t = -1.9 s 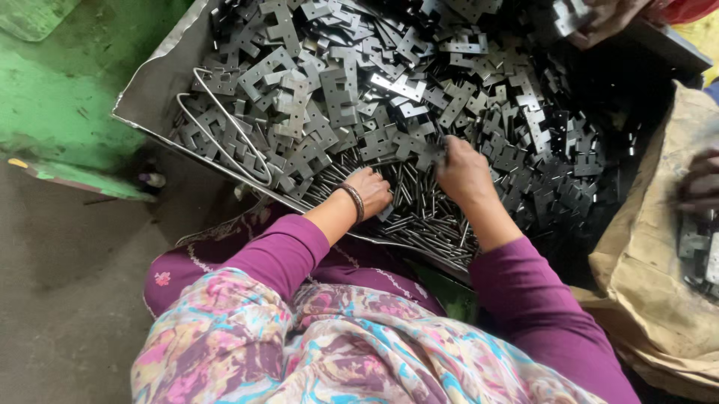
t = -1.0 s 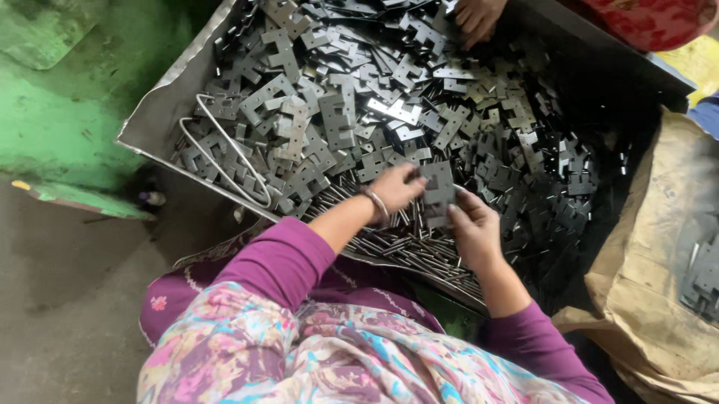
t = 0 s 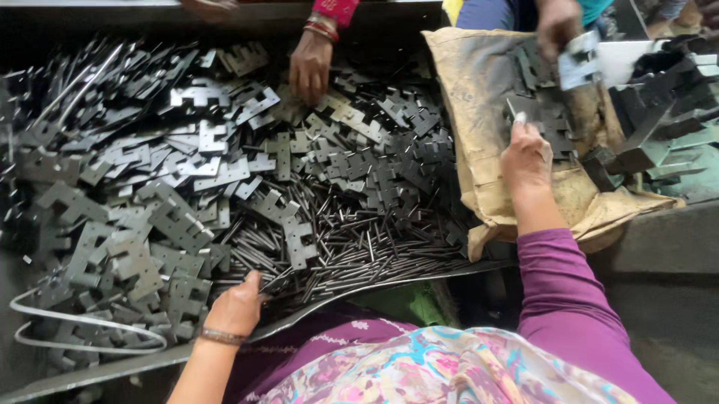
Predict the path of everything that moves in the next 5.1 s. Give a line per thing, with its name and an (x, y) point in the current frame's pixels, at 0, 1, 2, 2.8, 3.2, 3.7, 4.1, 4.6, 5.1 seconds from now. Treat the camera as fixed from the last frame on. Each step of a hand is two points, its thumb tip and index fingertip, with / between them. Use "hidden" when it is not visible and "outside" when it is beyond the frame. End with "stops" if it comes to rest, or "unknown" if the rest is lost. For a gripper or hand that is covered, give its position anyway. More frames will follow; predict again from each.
steel hinge leaf: hidden (228, 267) (232, 281) (572, 107) hidden hidden hidden hidden hidden
steel hinge leaf: (299, 242) (309, 220) (285, 232) (573, 107) hidden hidden hidden hidden hidden
steel hinge leaf: hidden hidden hidden (190, 237) (142, 288) (270, 271) (271, 280) (224, 297) (322, 233)
steel hinge leaf: hidden (296, 299) (296, 299) (296, 299) (299, 290) (302, 278) (354, 216) (299, 229) (328, 230)
left hand: (263, 293)/(255, 280) (229, 274)/(232, 262) (211, 266)/(228, 251) (223, 250)/(206, 248) (79, 312)/(133, 276) (283, 283)/(264, 282) (258, 291)/(260, 290) (209, 279)/(220, 263) (251, 281)/(225, 275)
right hand: (517, 137)/(521, 117) (323, 242)/(313, 244) (288, 249)/(270, 227) (555, 120)/(569, 91) (497, 117)/(491, 89) (315, 274)/(293, 277) (360, 211)/(351, 197) (301, 241)/(285, 219) (341, 232)/(326, 215)

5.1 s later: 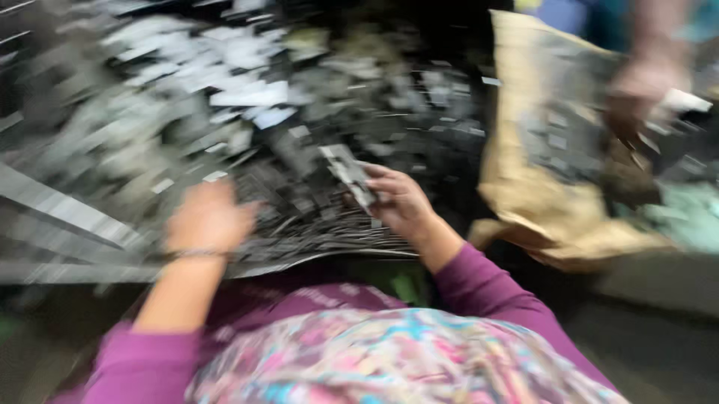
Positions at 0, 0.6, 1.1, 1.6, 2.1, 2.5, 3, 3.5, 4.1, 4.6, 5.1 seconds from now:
steel hinge leaf: (348, 177) (589, 108) (552, 124) (548, 118) hidden hidden hidden hidden hidden hidden hidden
steel hinge leaf: (348, 177) (588, 108) (551, 124) (547, 119) hidden hidden hidden hidden hidden hidden hidden
steel hinge leaf: hidden hidden hidden (253, 233) (176, 221) (273, 182) (259, 179) (194, 229) (261, 216) (434, 159) (533, 132)
steel hinge leaf: (290, 139) (290, 139) (290, 139) (290, 139) (290, 139) (289, 142) (343, 151) (309, 188) (276, 210) (433, 158) (533, 132)
left hand: (257, 206)/(230, 194) (198, 224)/(186, 207) (259, 234)/(258, 222) (255, 225)/(240, 219) (191, 237)/(178, 192) (280, 181)/(266, 187) (271, 179)/(266, 170) (200, 211)/(204, 201) (218, 202)/(254, 188) (235, 210)/(225, 188) (251, 215)/(248, 208)
right hand: (370, 182)/(356, 160) (584, 123)/(591, 103) (557, 150)/(539, 130) (568, 132)/(560, 119) (387, 150)/(376, 125) (305, 164)/(310, 131) (356, 148)/(353, 137) (329, 202)/(317, 170) (301, 219)/(294, 206) (434, 160)/(431, 141) (508, 140)/(517, 122)

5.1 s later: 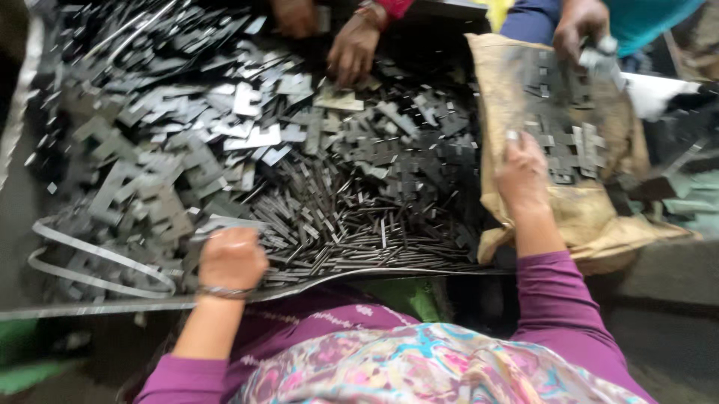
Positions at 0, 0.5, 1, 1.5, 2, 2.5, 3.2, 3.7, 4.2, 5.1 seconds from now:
steel hinge leaf: (230, 227) (252, 247) (156, 240) (295, 223) (229, 243) (314, 257) (560, 145) hidden hidden hidden
steel hinge leaf: hidden hidden (361, 197) (364, 215) (348, 208) (318, 255) (560, 145) hidden hidden hidden
steel hinge leaf: hidden hidden (268, 228) (268, 228) (268, 228) (268, 228) (284, 223) (273, 236) (279, 231) (199, 247)
steel hinge leaf: hidden hidden hidden (373, 249) (373, 249) (373, 249) (373, 249) (373, 249) (396, 227) (341, 205)
left hand: (255, 245)/(253, 238) (252, 249)/(242, 245) (111, 218)/(143, 203) (283, 221)/(280, 218) (225, 222)/(226, 209) (284, 227)/(324, 225) (290, 249)/(285, 193) (282, 239)/(274, 231) (293, 244)/(280, 231) (184, 228)/(196, 217)
right hand: (498, 154)/(505, 136) (381, 171)/(363, 147) (355, 207)/(356, 198) (372, 213)/(370, 197) (356, 220)/(350, 195) (341, 264)/(309, 256) (540, 165)/(546, 136) (387, 232)/(379, 199) (392, 238)/(383, 225) (330, 206)/(325, 180)

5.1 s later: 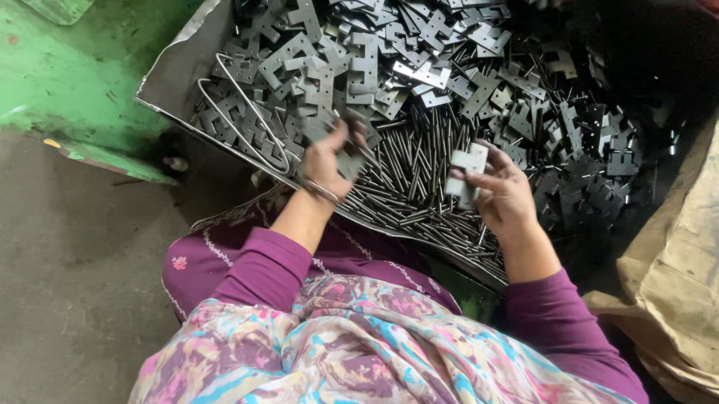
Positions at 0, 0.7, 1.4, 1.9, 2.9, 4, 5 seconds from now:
steel hinge leaf: (337, 144) outside hidden hidden hidden hidden hidden
steel hinge leaf: (466, 174) (717, 186) hidden hidden hidden hidden hidden
steel hinge leaf: hidden (361, 135) (395, 163) (387, 185) (298, 144) (506, 182) hidden
steel hinge leaf: hidden hidden hidden (534, 171) (490, 158) (506, 182) hidden
left hand: (335, 120)/(349, 116) (370, 169)/(350, 149) (398, 151)/(405, 151) (371, 191)/(371, 190) (298, 117)/(303, 117) (380, 178)/(378, 144) (265, 212)/(270, 205)
right hand: (476, 169)/(481, 142) (715, 211)/outside (524, 193)/(553, 149) (543, 169)/(544, 157) (524, 132)/(519, 131) (524, 191)/(520, 171) (580, 143)/(597, 126)

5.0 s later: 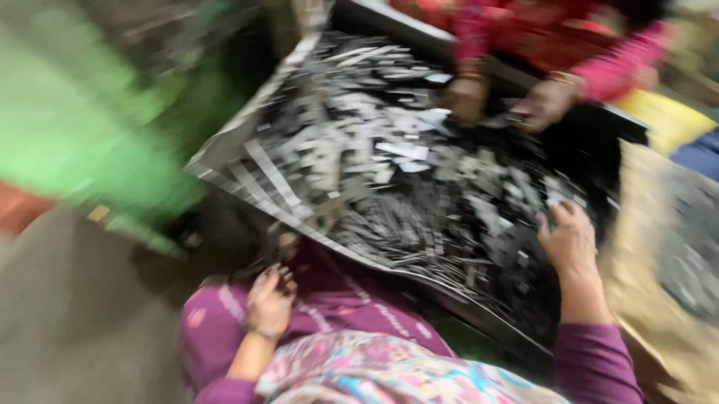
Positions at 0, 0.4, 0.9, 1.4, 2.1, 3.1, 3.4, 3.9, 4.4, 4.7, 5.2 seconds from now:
bent U-shaped metal rod: (275, 186) (275, 186) hidden hidden (290, 171) (400, 209) (441, 202) (445, 196) (396, 209) (469, 178) (501, 214)
left hand: (271, 273)/(276, 267) (252, 274)/(264, 266) (299, 281)/(312, 276) unknown
right hand: (542, 216)/(553, 202) (360, 240)/(355, 219) (351, 208)/(351, 197) (322, 222)/(317, 212) (339, 198)/(321, 192) (432, 250)/(435, 244) (469, 240)/(465, 232) (425, 240)/(419, 222) (378, 224)/(363, 203) (449, 203)/(463, 178) (485, 239)/(502, 225)

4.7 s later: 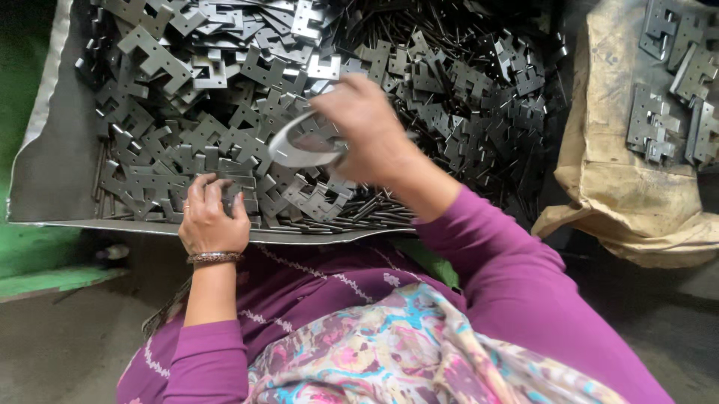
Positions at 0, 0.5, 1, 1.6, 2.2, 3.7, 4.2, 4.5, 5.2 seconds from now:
bent U-shaped metal rod: (306, 140) (384, 145) (382, 136) (313, 156) (475, 75) (360, 153) (486, 134) (425, 126) (495, 105)
left hand: (239, 199)/(226, 186) (385, 157)/(381, 150) (399, 149)/(384, 142) (327, 207)/(310, 176) (239, 200)/(226, 187) (248, 208)/(244, 203) (250, 208)/(246, 204) (251, 206)/(245, 204) (255, 210)/(247, 211)
right hand: (318, 157)/(319, 121) (389, 161)/(402, 138) (380, 145)/(396, 127) (305, 174)/(318, 124) (481, 79)/(482, 57) (337, 154)/(351, 125) (491, 132)/(499, 139) (421, 116)/(430, 110) (500, 98)/(503, 89)

